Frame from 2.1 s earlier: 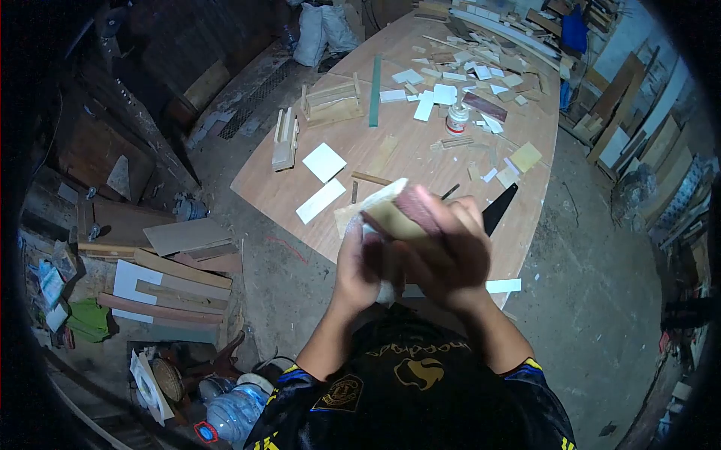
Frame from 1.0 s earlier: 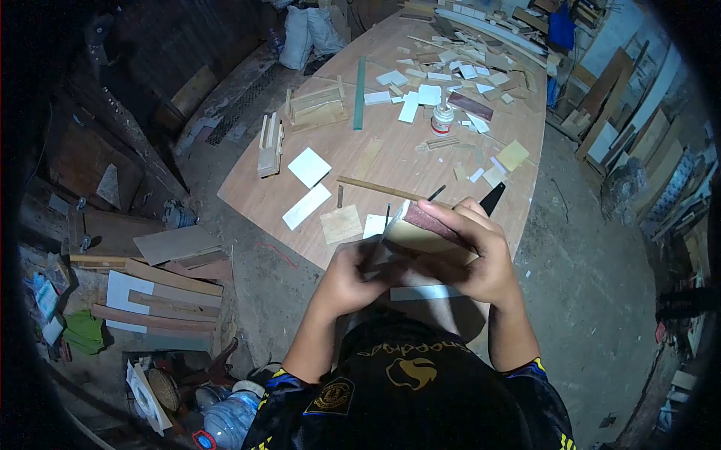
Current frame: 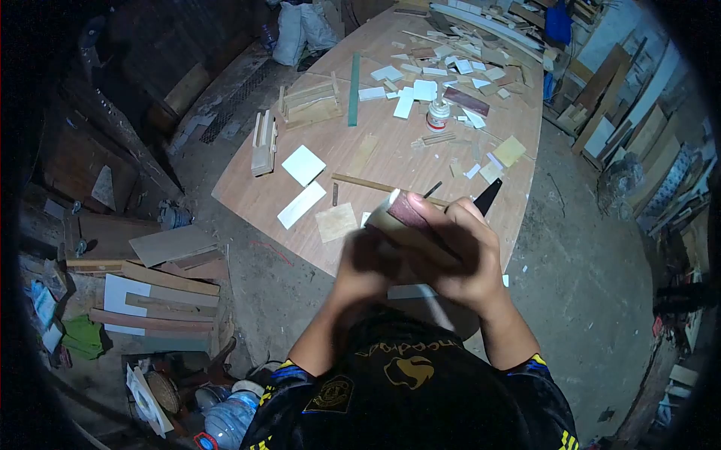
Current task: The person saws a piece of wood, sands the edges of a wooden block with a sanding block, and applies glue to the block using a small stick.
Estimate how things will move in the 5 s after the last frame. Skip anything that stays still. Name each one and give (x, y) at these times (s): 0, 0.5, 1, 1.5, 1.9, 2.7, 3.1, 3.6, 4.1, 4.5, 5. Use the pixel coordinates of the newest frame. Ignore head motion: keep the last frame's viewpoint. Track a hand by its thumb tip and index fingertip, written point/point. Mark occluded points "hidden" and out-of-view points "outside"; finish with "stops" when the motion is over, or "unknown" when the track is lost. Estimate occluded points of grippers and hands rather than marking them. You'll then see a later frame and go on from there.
sanding block with reddish sandpaper: (412, 228) (413, 218) (411, 210) (421, 230) (449, 244) (431, 247) (420, 217) (388, 194) (379, 179) (390, 176) (406, 174)
white-faced wooden block: hidden hidden (375, 216) (391, 229) (410, 231) (392, 218) (380, 215) (373, 210) (373, 204) (386, 209) (400, 208)
left hand: (407, 257)/(410, 228) (405, 243)/(406, 226) (406, 221)/(384, 202) (420, 248)/(396, 209) (425, 258)/(422, 228) (406, 245)/(399, 222) (391, 230)/(386, 197) (375, 215)/(380, 184) (372, 207)/(372, 192) (387, 216)/(386, 202) (402, 210)/(398, 194)
right hand: (422, 265)/(432, 222) (423, 252)/(433, 211) (408, 237)/(421, 190) (434, 241)/(421, 210) (442, 264)/(434, 227) (427, 254)/(423, 226) (403, 231)/(422, 207) (370, 217)/(409, 163) (382, 211)/(396, 151) (398, 215)/(402, 152) (415, 214)/(422, 151)

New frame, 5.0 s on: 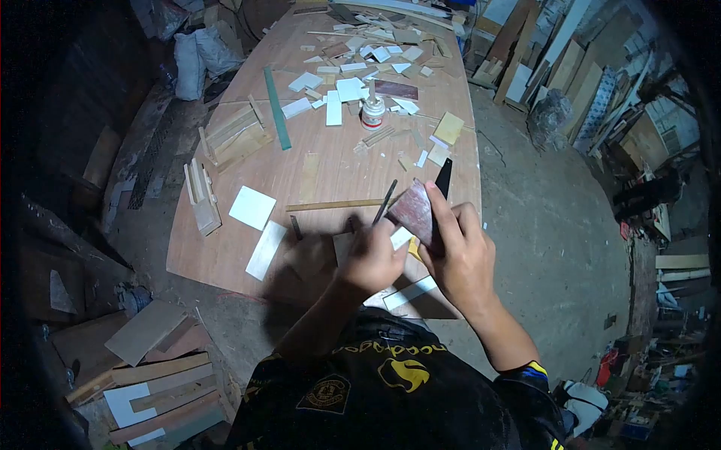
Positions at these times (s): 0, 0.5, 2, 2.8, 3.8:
sanding block with reddish sandpaper: (413, 211) (410, 213) (455, 217) (402, 267) (379, 266)
white-faced wooden block: (400, 237) (382, 224) (405, 228) (369, 265) (345, 265)
left hand: (402, 239)/(392, 223) (395, 230)/(389, 210) (418, 247)/(402, 212) (388, 274)/(384, 266) (365, 268)/(361, 266)
right hand: (429, 246)/(432, 188) (426, 242)/(427, 185) (454, 239)/(472, 187) (398, 279)/(403, 250) (375, 271)/(381, 249)

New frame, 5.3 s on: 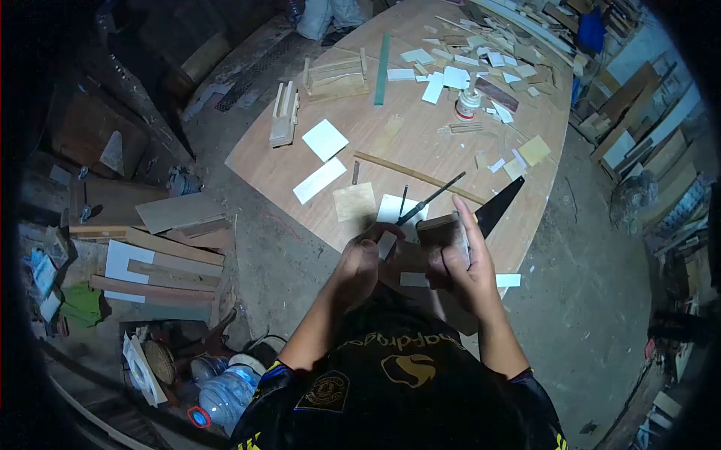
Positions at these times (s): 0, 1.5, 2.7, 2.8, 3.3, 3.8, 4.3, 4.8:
sanding block with reddish sandpaper: (442, 242) (394, 226) (390, 202) (392, 212) (394, 205) (400, 201) (396, 210) (439, 174)
white-faced wooden block: (385, 245) (378, 257) (380, 243) (363, 233) (379, 242) (385, 243) (369, 232) (371, 241)
left hand: (390, 252)/(396, 234) (388, 253)/(378, 238) (384, 238)/(380, 217) (385, 234)/(378, 214) (392, 235)/(381, 218) (395, 231)/(385, 223) (396, 234)/(384, 214) (398, 240)/(391, 236)
right hand: (444, 253)/(456, 205) (408, 247)/(400, 197) (409, 231)/(404, 182) (408, 230)/(403, 181) (413, 226)/(406, 174) (412, 225)/(407, 173) (414, 228)/(408, 178) (439, 189)/(440, 150)

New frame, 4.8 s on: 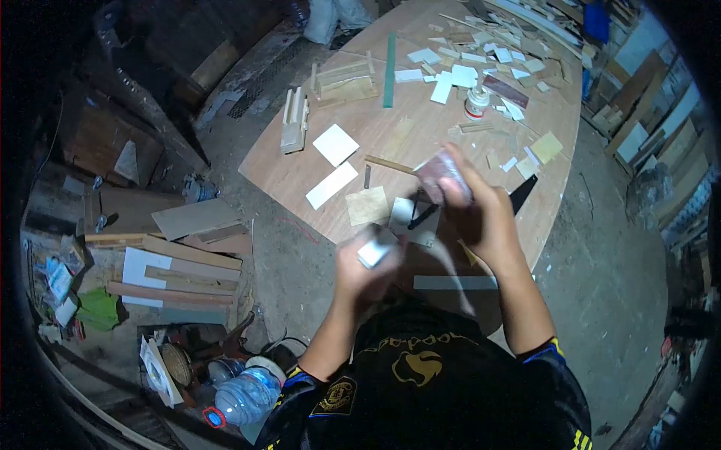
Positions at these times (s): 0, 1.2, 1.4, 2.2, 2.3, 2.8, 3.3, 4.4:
sanding block with reddish sandpaper: (442, 180) (358, 233) (404, 199) (394, 187) (362, 203) (406, 213) (343, 233) (414, 247)
white-faced wooden block: (376, 249) (354, 258) (371, 286) (319, 240) (332, 243) (325, 293) (344, 252) (326, 268)
left hand: (403, 247)/(396, 243) (373, 247)/(364, 237) (388, 262)/(371, 262) (338, 240)/(332, 239) (345, 240)/(338, 234) (356, 263)/(347, 256) (359, 249)/(346, 238) (302, 251)/(323, 229)
right hand: (443, 194)/(442, 155) (389, 250)/(367, 195) (405, 209)/(400, 175) (394, 197)/(388, 164) (375, 217)/(357, 173) (404, 215)/(399, 196) (363, 251)/(334, 208) (426, 254)/(413, 227)

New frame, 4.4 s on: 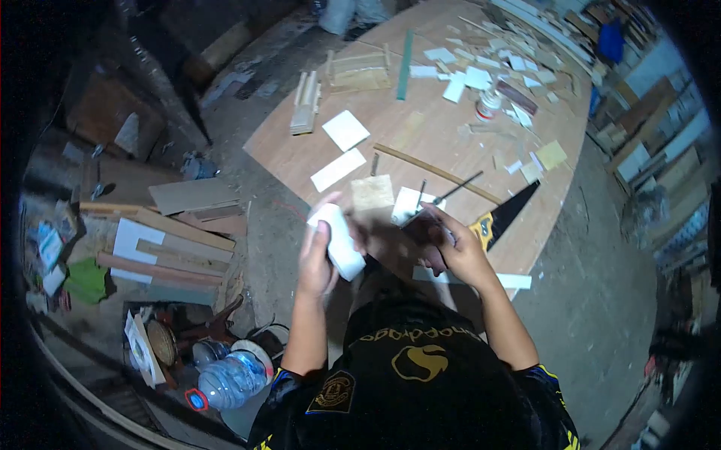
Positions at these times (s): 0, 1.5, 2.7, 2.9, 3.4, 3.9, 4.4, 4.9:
sanding block with reddish sandpaper: (424, 232) (449, 226) stops
white-faced wooden block: (339, 241) (397, 201) stops
left hand: (318, 220)/(339, 202) (404, 193)/(403, 196) (404, 188)/(405, 187) stops
right hand: (437, 238)/(427, 210) (414, 233)/(428, 223) (395, 226)/(403, 220) stops

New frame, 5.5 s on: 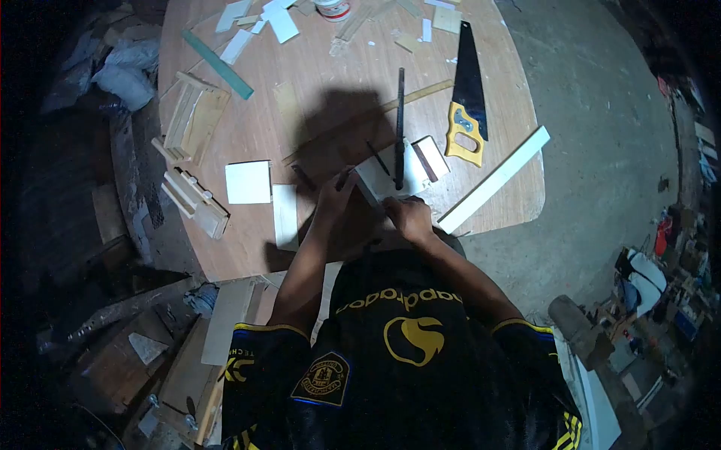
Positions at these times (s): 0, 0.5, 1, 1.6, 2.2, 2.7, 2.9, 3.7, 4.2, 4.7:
white-faced wooden block: (367, 191) (368, 189) (351, 239) (318, 223) (284, 191) (313, 181) (317, 163) (320, 130) (326, 127) (312, 178)
white glue jar with red label: (333, 8) (333, 8) (333, 8) (333, 8) (333, 8) (333, 8) (327, 2) (322, 96) stops
small glue stick: hidden outside outside outside outside outside outside (311, 78) (302, 70) (347, 39)
left hand: (354, 175)/(353, 168) (357, 172)/(354, 167) (337, 215)/(347, 217) (291, 219)/(294, 191) (263, 192)/(264, 179) (285, 179)/(300, 171) (287, 159)/(304, 152) (298, 116)/(305, 109) (302, 117)/(312, 111) (274, 179)/(300, 155)
right hand: (390, 211)/(389, 206) (387, 208)/(390, 206) (411, 232)/(404, 221) (377, 131)/(372, 134) outside outside outside (309, 81)/(306, 78) (304, 70)/(299, 66) outside/(382, 1)

